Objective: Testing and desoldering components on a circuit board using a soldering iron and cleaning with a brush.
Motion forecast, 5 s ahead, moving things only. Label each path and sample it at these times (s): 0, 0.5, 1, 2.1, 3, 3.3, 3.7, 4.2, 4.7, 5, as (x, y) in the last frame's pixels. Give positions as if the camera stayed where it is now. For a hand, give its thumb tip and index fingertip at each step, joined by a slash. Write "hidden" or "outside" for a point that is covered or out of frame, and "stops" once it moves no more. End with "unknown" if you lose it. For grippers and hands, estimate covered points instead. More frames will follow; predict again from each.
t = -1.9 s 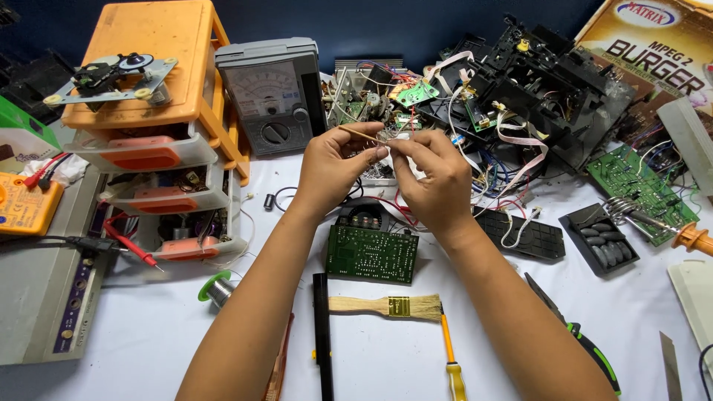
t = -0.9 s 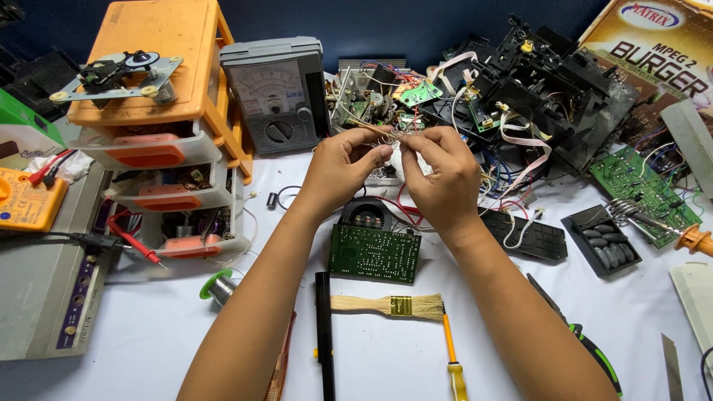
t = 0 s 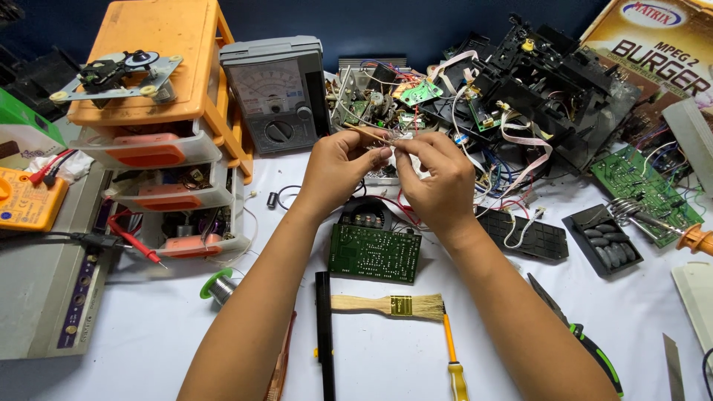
thin wooden stick: (371, 135) (372, 133) (374, 137) (390, 125) (390, 128) (391, 129) (390, 131) (391, 136) (393, 138) (397, 132)
small silver wire coil: (388, 139) (387, 140) (384, 140) (382, 130) (372, 121) (366, 122) (372, 122) (372, 127) (376, 131) (386, 133)
left hand: (391, 151)/(390, 133) (392, 154)/(391, 135) (390, 148)/(393, 133) (384, 141)/(380, 124) (364, 124)/(362, 110) (370, 128)/(358, 100) (367, 126)/(358, 98) (371, 131)/(359, 99) (376, 136)/(366, 97) (369, 121)/(378, 112)
right hand: (400, 146)/(395, 143) (402, 141)/(399, 141) (397, 149)/(393, 143) (413, 136)/(405, 131) (424, 143)/(408, 136) (413, 140)/(406, 137) (407, 142)/(400, 137) (400, 144)/(394, 142) (407, 148)/(398, 128) (412, 141)/(401, 129)

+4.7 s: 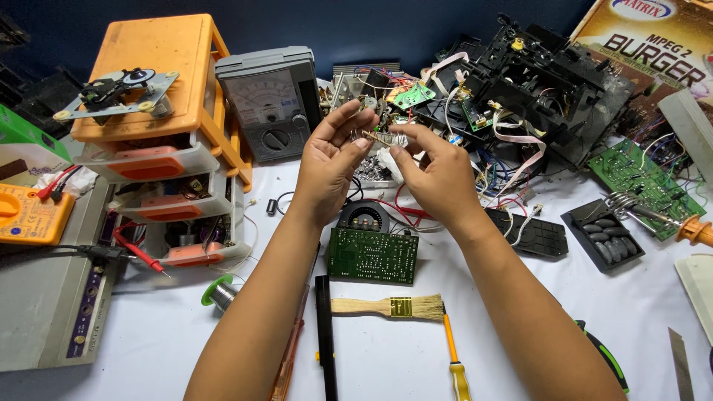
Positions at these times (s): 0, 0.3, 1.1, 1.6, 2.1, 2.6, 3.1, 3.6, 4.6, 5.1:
left hand: (367, 140)/(356, 103) (360, 126)/(369, 116) (360, 133)/(360, 121) (363, 135)/(367, 124) (364, 137)/(363, 122) (365, 134)/(373, 129) (365, 133)/(377, 139) (359, 130)/(375, 139) (358, 134)/(361, 124) (358, 135)/(356, 118)
right hand: (398, 151)/(388, 131) (403, 143)/(391, 133) (393, 148)/(391, 147) (396, 139)/(391, 136) (396, 143)/(391, 136) (403, 136)/(398, 131) (405, 138)/(401, 133) (398, 145)/(394, 138) (394, 143)/(389, 140) (388, 149)/(385, 144)

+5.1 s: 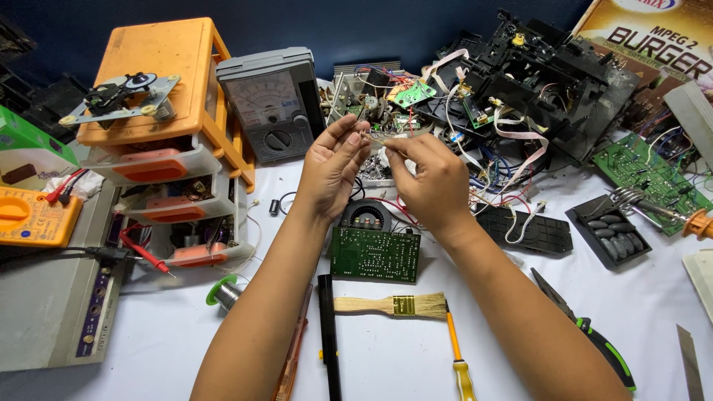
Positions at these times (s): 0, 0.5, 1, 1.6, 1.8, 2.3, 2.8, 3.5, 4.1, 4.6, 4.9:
left hand: (357, 135)/(355, 117) (363, 138)/(351, 117) (361, 135)/(357, 118) (371, 141)/(371, 127) (368, 140)/(368, 125) (364, 140)/(359, 119) (366, 139)/(367, 128) (367, 140)/(366, 127) (369, 144)/(369, 130) (365, 141)/(366, 130) (368, 143)/(363, 127)
right hand: (387, 148)/(383, 143) (388, 146)/(383, 142) (393, 145)/(388, 141) (399, 142)/(390, 137) (392, 150)/(385, 145) (399, 143)/(392, 139) (399, 144)/(393, 141) (404, 145)/(394, 142) stops

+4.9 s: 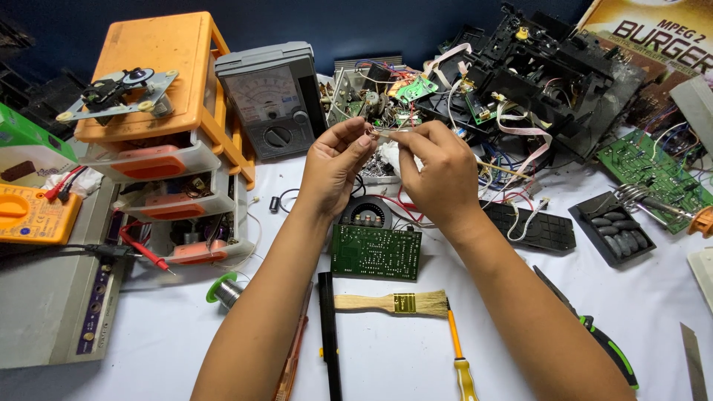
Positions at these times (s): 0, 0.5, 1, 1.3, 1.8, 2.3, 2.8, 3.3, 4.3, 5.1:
thin wooden stick: (385, 134) (379, 136) (384, 130) (403, 115) (401, 122) (392, 124) (381, 136) (387, 138) (378, 138) (380, 134)
small silver wire coil: (372, 130) (368, 127) (368, 128) (354, 121) (368, 114) (363, 120) (367, 123) stops
left hand: (368, 137)/(363, 121) (363, 134)/(358, 117) (363, 134)/(356, 115) (352, 127)/(339, 108) (368, 130)/(359, 102) (354, 124)/(358, 107) (366, 128)/(365, 109) (365, 131)/(373, 111) (370, 137)/(370, 115) (368, 132)/(369, 117)
right hand: (404, 142)/(392, 140) (398, 143)/(386, 138) (405, 140)/(390, 133) (416, 128)/(402, 114) (405, 135)/(396, 124) (404, 133)/(394, 117) (396, 144)/(387, 140) (400, 142)/(392, 140) (391, 144)/(384, 144) (395, 140)/(386, 138)

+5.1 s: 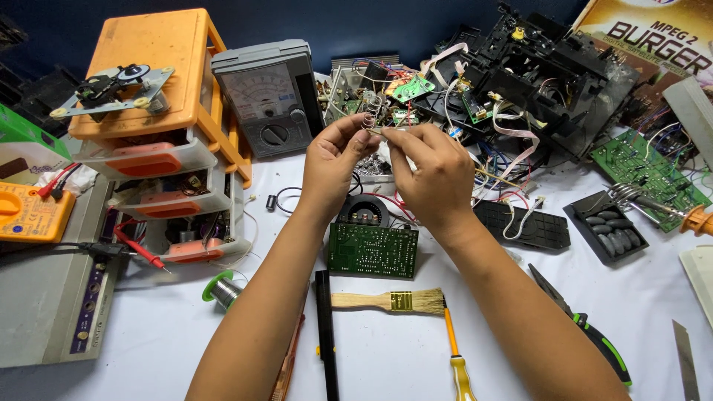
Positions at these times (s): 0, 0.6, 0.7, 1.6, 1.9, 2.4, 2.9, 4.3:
thin wooden stick: (379, 133) (382, 129) (381, 129) (386, 134) (385, 135) (385, 143) (392, 139) (398, 136)
small silver wire coil: (370, 124) (378, 130) (379, 129) (382, 134) (375, 134) (383, 134) (387, 134) (391, 134)
left hand: (366, 131)/(367, 115) (369, 135)/(378, 120) (379, 143)/(378, 120) (369, 135)/(379, 139) (360, 130)/(379, 152) (361, 127)/(373, 171) (382, 145)/(382, 134) (385, 147)/(387, 131)

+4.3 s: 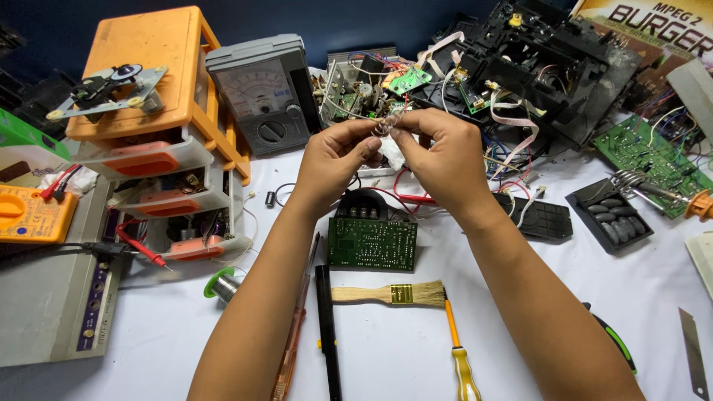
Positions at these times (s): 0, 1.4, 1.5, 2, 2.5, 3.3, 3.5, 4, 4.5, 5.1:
thin wooden stick: (390, 128) (394, 119) (388, 122) (388, 124) (385, 126) (373, 135) (367, 133) (368, 156) (370, 157) (361, 157)
small silver wire coil: (383, 126) (378, 126) (375, 127) (363, 130) (360, 121) (350, 125) (350, 124) (359, 148) (355, 149) (350, 147)
left hand: (378, 140)/(380, 124) (382, 139)/(378, 117) (375, 134)/(377, 120) (378, 139)/(369, 121) (357, 123)/(343, 95) (316, 107)/(336, 98) (313, 105)/(353, 94) (282, 122)/(365, 103) (275, 122)/(362, 104) (272, 120)/(359, 102)
right hand: (396, 130)/(387, 124) (408, 123)/(394, 111) (407, 126)/(392, 120) (407, 130)/(397, 125) (414, 133)/(398, 122) (395, 150)/(384, 138) (403, 153)/(390, 147) (391, 175)/(387, 171) (395, 165)/(388, 159) (382, 177)/(376, 175)

